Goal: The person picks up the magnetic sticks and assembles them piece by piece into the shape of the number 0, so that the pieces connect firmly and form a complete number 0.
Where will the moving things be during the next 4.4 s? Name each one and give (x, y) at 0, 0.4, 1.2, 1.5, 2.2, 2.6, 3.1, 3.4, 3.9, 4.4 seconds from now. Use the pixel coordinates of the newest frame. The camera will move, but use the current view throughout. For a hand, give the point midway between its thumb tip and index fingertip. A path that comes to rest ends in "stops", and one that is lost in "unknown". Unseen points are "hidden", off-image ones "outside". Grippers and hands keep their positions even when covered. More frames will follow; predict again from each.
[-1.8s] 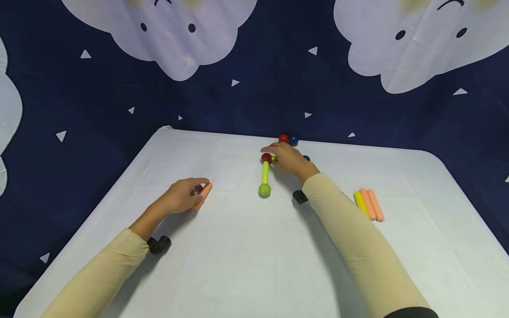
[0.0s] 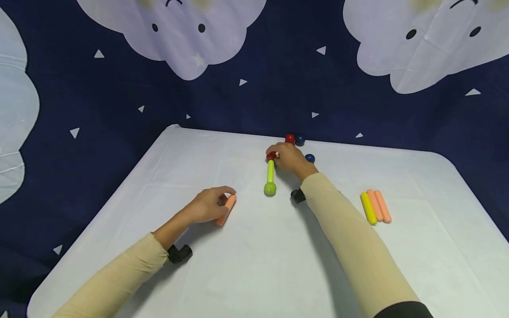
peach magnetic stick: (227, 210) (252, 210) (266, 208) stops
left hand: (231, 202) (256, 202) (267, 200) (268, 200) (261, 190) (267, 184) (273, 188) stops
right hand: (271, 157) (271, 156) (271, 156) (271, 156) (271, 156) (271, 156) (278, 149) (291, 141) (303, 139) (308, 141)

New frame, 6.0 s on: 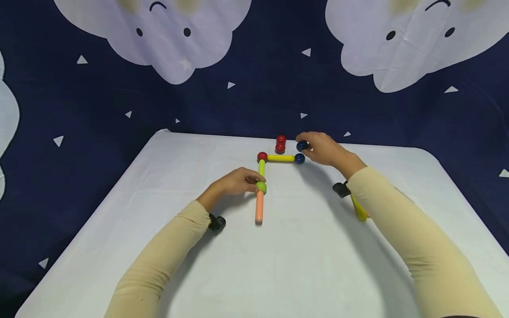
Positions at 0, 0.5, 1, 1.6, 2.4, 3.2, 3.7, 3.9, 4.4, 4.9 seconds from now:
blue magnetic ball: (301, 146) (292, 177) (270, 220) (259, 230) stops
yellow magnetic stick: (360, 208) (360, 208) (360, 208) (360, 208) (360, 208) (360, 208) (356, 206) (355, 206) (344, 207) (339, 208)
left hand: (263, 186) (263, 186) (263, 186) (263, 186) (263, 186) (256, 190) (256, 223) (260, 228) stops
right hand: (301, 148) (291, 180) (270, 223) (259, 234) (256, 232) (302, 216) (355, 197) (355, 202) (344, 207) (338, 207)

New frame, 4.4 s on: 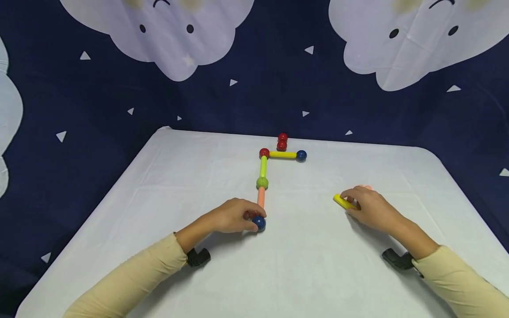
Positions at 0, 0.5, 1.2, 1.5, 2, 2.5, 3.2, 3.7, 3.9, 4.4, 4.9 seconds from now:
yellow magnetic stick: (346, 204) (341, 205) (312, 212) (305, 215) (292, 219) (282, 223) stops
right hand: (346, 205) (340, 205) (311, 212) (302, 215) (288, 220) (279, 224) (280, 226) (280, 225) (281, 211) (289, 153) (285, 141)

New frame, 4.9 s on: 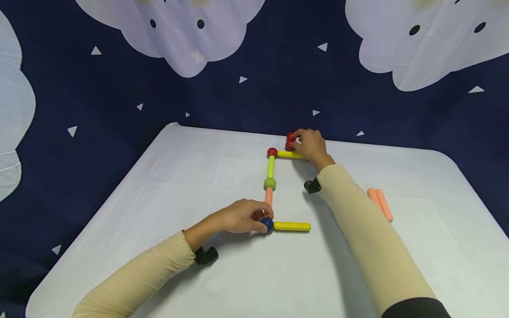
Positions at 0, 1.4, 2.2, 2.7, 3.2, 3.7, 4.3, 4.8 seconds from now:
red magnetic ball: (290, 146) (302, 137) (322, 200) (327, 223) (320, 230) stops
left hand: (270, 227) (270, 227) (270, 227) (271, 227) (271, 227) (271, 226) (267, 186) (273, 180)
right hand: (295, 141) (303, 139) (320, 200) (328, 225) (320, 231) (319, 231) (367, 196) (386, 199)

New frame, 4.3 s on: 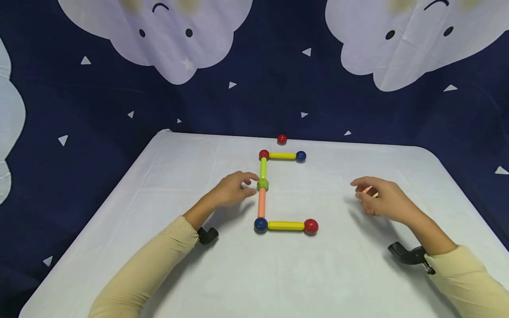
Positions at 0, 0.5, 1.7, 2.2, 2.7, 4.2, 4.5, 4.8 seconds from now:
peach magnetic stick: (372, 199) (372, 199) (375, 192) (340, 190) (310, 195) (307, 206) stops
right hand: (354, 191) (372, 194) (372, 184) (336, 182) (309, 188) (305, 199) (305, 197) (307, 183)

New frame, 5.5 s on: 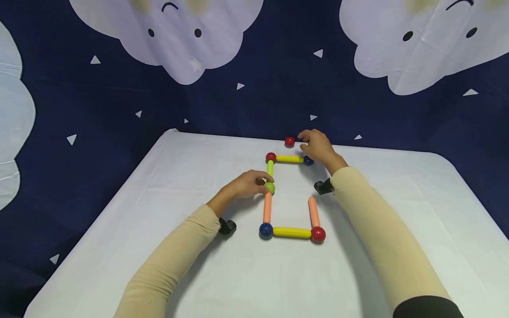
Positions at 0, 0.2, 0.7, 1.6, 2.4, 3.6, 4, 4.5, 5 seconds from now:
red magnetic ball: (289, 142) (289, 142) (291, 143) (299, 138) (313, 189) stops
right hand: (301, 141) (296, 140) (294, 145) (299, 137) (313, 189) (313, 199) (311, 193) (314, 191) (353, 184)

